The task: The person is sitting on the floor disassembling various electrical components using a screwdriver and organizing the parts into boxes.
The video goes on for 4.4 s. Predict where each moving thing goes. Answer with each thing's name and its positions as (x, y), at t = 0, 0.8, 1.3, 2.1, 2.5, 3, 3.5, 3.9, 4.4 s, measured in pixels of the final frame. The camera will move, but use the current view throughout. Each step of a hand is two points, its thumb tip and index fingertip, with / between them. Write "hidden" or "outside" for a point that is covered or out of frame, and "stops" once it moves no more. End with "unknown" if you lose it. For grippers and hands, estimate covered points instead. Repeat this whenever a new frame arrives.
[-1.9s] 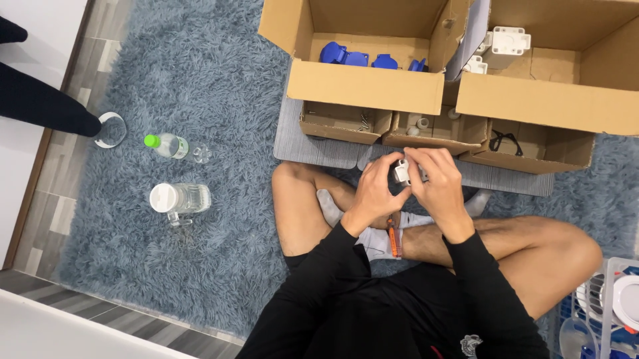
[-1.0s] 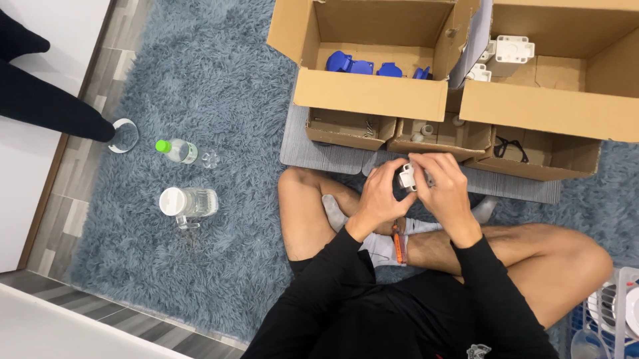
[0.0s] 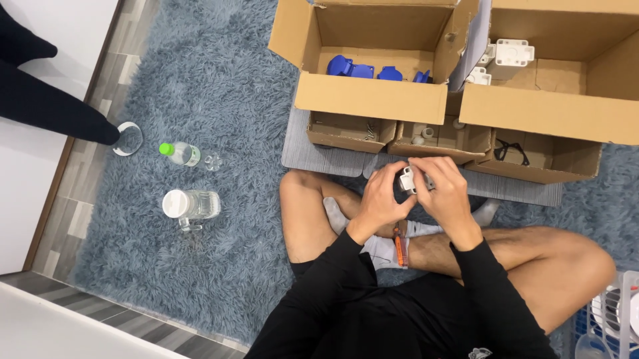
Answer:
white plastic socket housing: (411, 181) (411, 180) (411, 181) (410, 179) (414, 179) (417, 178) (419, 178) (418, 178) (415, 212)
left hand: (417, 196)/(407, 164) (418, 196)/(408, 164) (417, 197)/(407, 165) (416, 196)/(407, 164) (418, 195)/(408, 164) (421, 194)/(407, 165) (421, 194)/(407, 165) (422, 193)/(407, 165) (420, 229)/(422, 191)
right hand: (416, 165)/(409, 161) (417, 163)/(412, 159) (416, 166)/(409, 162) (416, 164)/(411, 160) (428, 167)/(423, 162) (438, 176)/(434, 172) (448, 177)/(444, 173) (451, 183)/(447, 181) (447, 211)/(429, 193)

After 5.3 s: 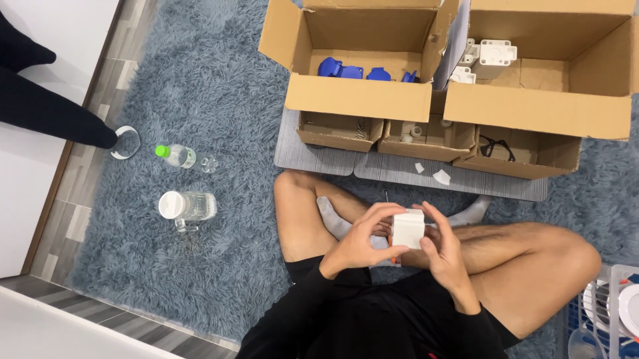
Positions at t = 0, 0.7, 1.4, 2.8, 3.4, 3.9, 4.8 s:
white plastic socket housing: (407, 229) (406, 230) (402, 230) (404, 233) (400, 237) (404, 240) (407, 270)
left hand: (407, 252)/(406, 209) (396, 246)/(403, 214) (394, 244)/(399, 207) (398, 253)/(399, 220) (396, 254)/(401, 223) (395, 264)/(402, 243) (398, 294)/(403, 265)
right hand: (419, 236)/(423, 205) (410, 258)/(421, 215) (407, 255)/(411, 227) (412, 250)/(419, 217) (410, 265)/(412, 233) (413, 255)/(422, 222) (418, 287)/(426, 250)

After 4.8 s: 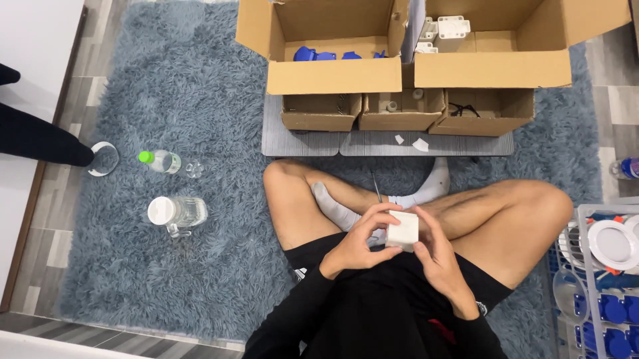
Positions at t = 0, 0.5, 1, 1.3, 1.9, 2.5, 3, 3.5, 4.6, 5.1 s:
white plastic socket housing: (402, 229) (415, 232) (452, 238) (455, 228) (445, 224) (421, 218) (403, 212) (412, 219) (417, 202) (418, 203)
orange-handled screwdriver: hidden (386, 222) (379, 192) (382, 199) (394, 199) (388, 244) (398, 235) stops
left hand: (397, 252)/(398, 223) (390, 230)/(391, 200) (388, 215)/(393, 201) (382, 218)/(392, 206) (388, 223)/(401, 205) (400, 231)/(403, 223) (393, 225)/(395, 191) (407, 230)/(409, 195) (411, 217)/(416, 189) (413, 222)/(412, 178)
right hand: (414, 244)/(417, 210) (419, 254)/(426, 220) (451, 265)/(470, 237) (455, 256)/(474, 225) (455, 241)/(457, 204) (426, 240)/(431, 196) (411, 243)/(415, 191) (422, 236)/(422, 203) (431, 219)/(430, 181) (424, 220)/(429, 190)

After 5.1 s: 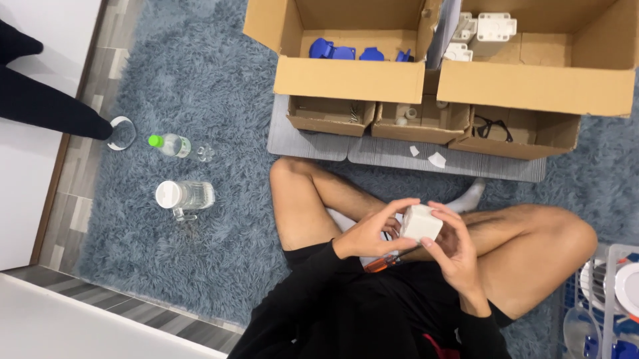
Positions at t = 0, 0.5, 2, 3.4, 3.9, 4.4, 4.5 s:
white plastic socket housing: (420, 224) (442, 238) (503, 49) (481, 61) stops
left hand: (410, 247)/(415, 200) (439, 245)/(454, 225) (421, 227)/(419, 211) (418, 232)/(416, 220) (419, 231)/(416, 220) (420, 226)/(423, 213) (422, 221)/(428, 203)
right hand: (424, 245)/(432, 214) (446, 258)/(460, 237) (519, 68)/(532, 39) unknown

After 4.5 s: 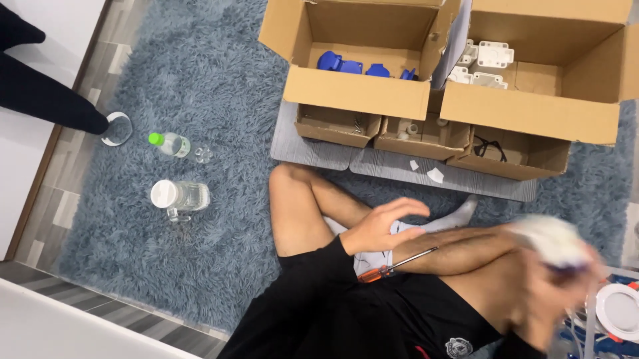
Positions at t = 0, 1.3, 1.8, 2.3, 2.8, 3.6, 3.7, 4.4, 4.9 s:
white socket with blue lid: (551, 244) (415, 171) (416, 172) (415, 174) (414, 172) (420, 174) (418, 174) (407, 171) (405, 179)
left hand: (419, 233)/(426, 215) (419, 172)/(406, 166) (406, 175)/(416, 163) (421, 179)/(422, 162) (422, 172)/(417, 158) (433, 149)/(435, 141) (439, 135)/(440, 128) (230, 180)/(212, 178) (215, 189)/(186, 205)
right hand: (530, 255)/(575, 243) (407, 185)/(423, 160) (408, 185)/(424, 160) (409, 185)/(423, 161) (407, 185)/(423, 160) (405, 187)/(425, 162) (404, 187)/(423, 161) (411, 185)/(428, 156) (409, 196)/(436, 167)

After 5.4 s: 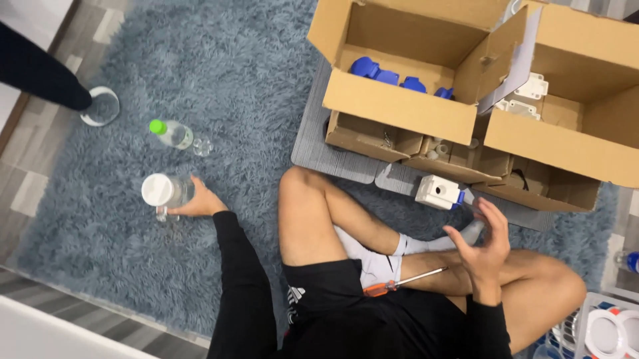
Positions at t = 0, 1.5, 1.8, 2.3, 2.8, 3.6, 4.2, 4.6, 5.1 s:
white socket with blue lid: (441, 193) (441, 193) (441, 193) (441, 193) (441, 193) (453, 176) (448, 180) stops
orange-handled screwdriver: (400, 283) (397, 273) (398, 270) (405, 256) (471, 252) (541, 249) (521, 225) stops
clear pitcher with white lid: (169, 191) (193, 193) (190, 193) (190, 192) (189, 191) (216, 189) stops
left hand: (191, 172)/(161, 206) (212, 183)/(176, 194) (209, 183)/(171, 196) (216, 185)/(176, 189) (216, 186)/(174, 188) (444, 201)/(451, 180) (449, 192)/(462, 176) (447, 193)/(461, 178) (444, 195)/(461, 178)
right hand: (445, 226)/(483, 202) (385, 284)/(385, 274) (381, 281)/(374, 271) (401, 268)/(392, 257) (463, 263)/(493, 233) (581, 264)/(596, 266) (558, 237)/(567, 237) (555, 234)/(566, 233) (547, 229)/(550, 229)

